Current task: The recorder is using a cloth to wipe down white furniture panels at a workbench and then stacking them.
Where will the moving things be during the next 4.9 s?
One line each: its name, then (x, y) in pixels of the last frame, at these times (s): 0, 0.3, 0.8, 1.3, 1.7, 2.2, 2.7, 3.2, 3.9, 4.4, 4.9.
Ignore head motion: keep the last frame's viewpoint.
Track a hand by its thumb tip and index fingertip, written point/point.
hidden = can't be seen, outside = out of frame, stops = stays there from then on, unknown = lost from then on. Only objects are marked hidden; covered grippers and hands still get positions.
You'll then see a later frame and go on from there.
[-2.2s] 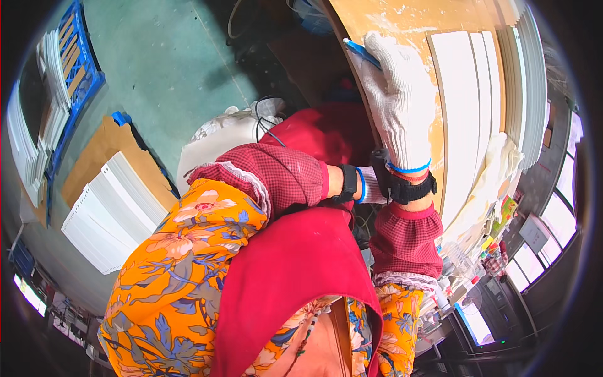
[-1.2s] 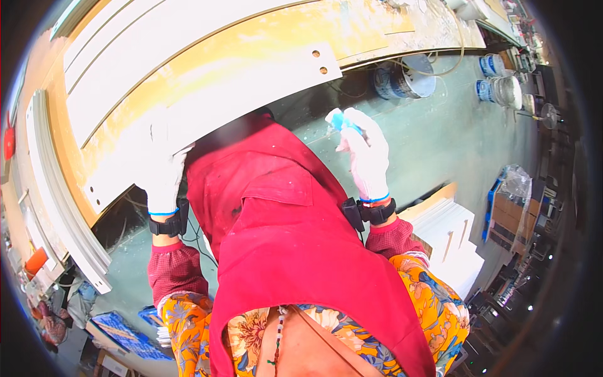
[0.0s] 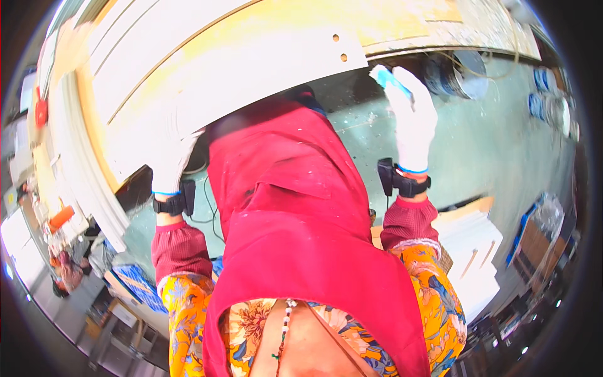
blue utility knife: (391, 81) (400, 92) (397, 87) (390, 91) (368, 88) (379, 91) (387, 90) (397, 82) (329, 47) (400, 3) (432, 61)
long white panel with holes: (221, 83) (203, 102) (61, 168) (76, 152) (63, 159) stops
long white panel with holes: (179, 30) (179, 30) (179, 30) (179, 30) (179, 30) (218, 7) (235, 61) (201, 85) (202, 83) (239, 65) (226, 55)
left hand: (202, 128)/(174, 103) (199, 129)/(188, 107) (84, 154)/(70, 154) (90, 144)/(83, 155) (132, 92)/(116, 81) (205, 42)/(193, 26) (203, 92)/(187, 55) (262, 108)/(236, 71) (169, 150)/(136, 126) (240, 111)/(209, 70) (203, 81)/(194, 50)
right hand: (393, 90)/(402, 74) (404, 98)/(409, 84) (404, 95)/(407, 79) (396, 96)/(398, 81) (373, 92)/(376, 75) (385, 99)/(388, 84) (393, 98)/(398, 83) (398, 90)/(402, 74) (327, 62)/(326, 44) (386, 25)/(393, 6) (438, 72)/(439, 61)

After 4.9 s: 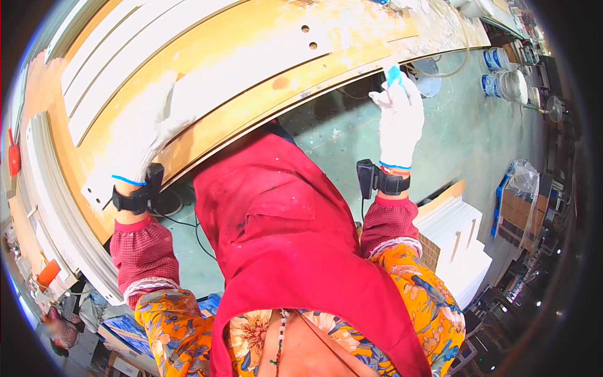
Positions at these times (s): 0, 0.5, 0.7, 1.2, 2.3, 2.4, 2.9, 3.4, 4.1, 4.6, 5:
blue utility knife: (394, 77) (365, 72) (363, 69) (362, 72) (238, 64) (191, 89) (106, 210) (105, 219) (98, 221) (89, 166) (87, 187)
long white panel with holes: (203, 92) (213, 102) (213, 104) (211, 109) (157, 145) (149, 152) (150, 158) (176, 119) (178, 111) (170, 106) (152, 133)
left hand: (186, 120)/(173, 89) (205, 134)/(177, 96) (206, 134)/(177, 96) (207, 135)/(178, 101) (212, 129)/(165, 111) (204, 129)/(162, 116) (166, 139)/(160, 112) (242, 90)/(243, 79) (242, 100)/(239, 90) (221, 93)/(219, 83) (195, 123)/(183, 116)
right hand: (400, 87)/(400, 76) (362, 79)/(373, 67) (360, 76)/(371, 63) (359, 78)/(369, 63) (241, 72)/(233, 48) (194, 97)/(186, 69) (110, 208)/(96, 205) (109, 218)/(97, 218) (100, 221)/(90, 215) (93, 171)/(83, 157) (89, 190)/(85, 182)

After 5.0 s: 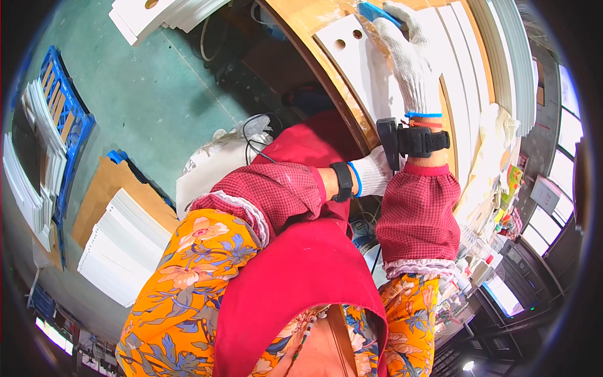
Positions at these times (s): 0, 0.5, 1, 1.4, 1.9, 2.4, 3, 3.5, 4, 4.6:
blue utility knife: (379, 15) (385, 14) (469, 154) (416, 145) (378, 132) (382, 164) (377, 154) (390, 171) (373, 186) (369, 183)
long white panel with holes: (384, 102) (382, 101) (394, 126) (393, 119) (393, 119) (403, 155) (393, 152) (394, 145) (394, 116) (389, 135)
left hand: (406, 174)/(413, 165) (404, 183)/(419, 164) (430, 188)/(441, 163) (430, 165)/(433, 147) (391, 145)/(399, 134) (391, 167)/(401, 161) (388, 156)/(397, 149) (398, 161)/(409, 159) (379, 174)/(384, 169) (372, 176)/(385, 173)
right hand: (380, 22)/(384, 13) (387, 23)/(393, 11) (466, 162)/(466, 141) (436, 171)/(452, 149) (419, 163)/(424, 142) (424, 243)/(431, 243) (425, 231)/(430, 234) (427, 250)/(428, 254) (433, 127)/(429, 108) (369, 85)/(369, 60)

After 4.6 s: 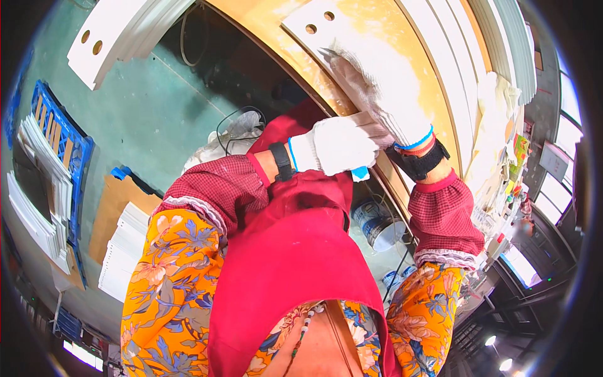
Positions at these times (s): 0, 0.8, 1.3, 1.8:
right hand: (343, 69)/(337, 44) (342, 70)/(334, 52) (342, 72)/(333, 51) (349, 35)/(351, 17)

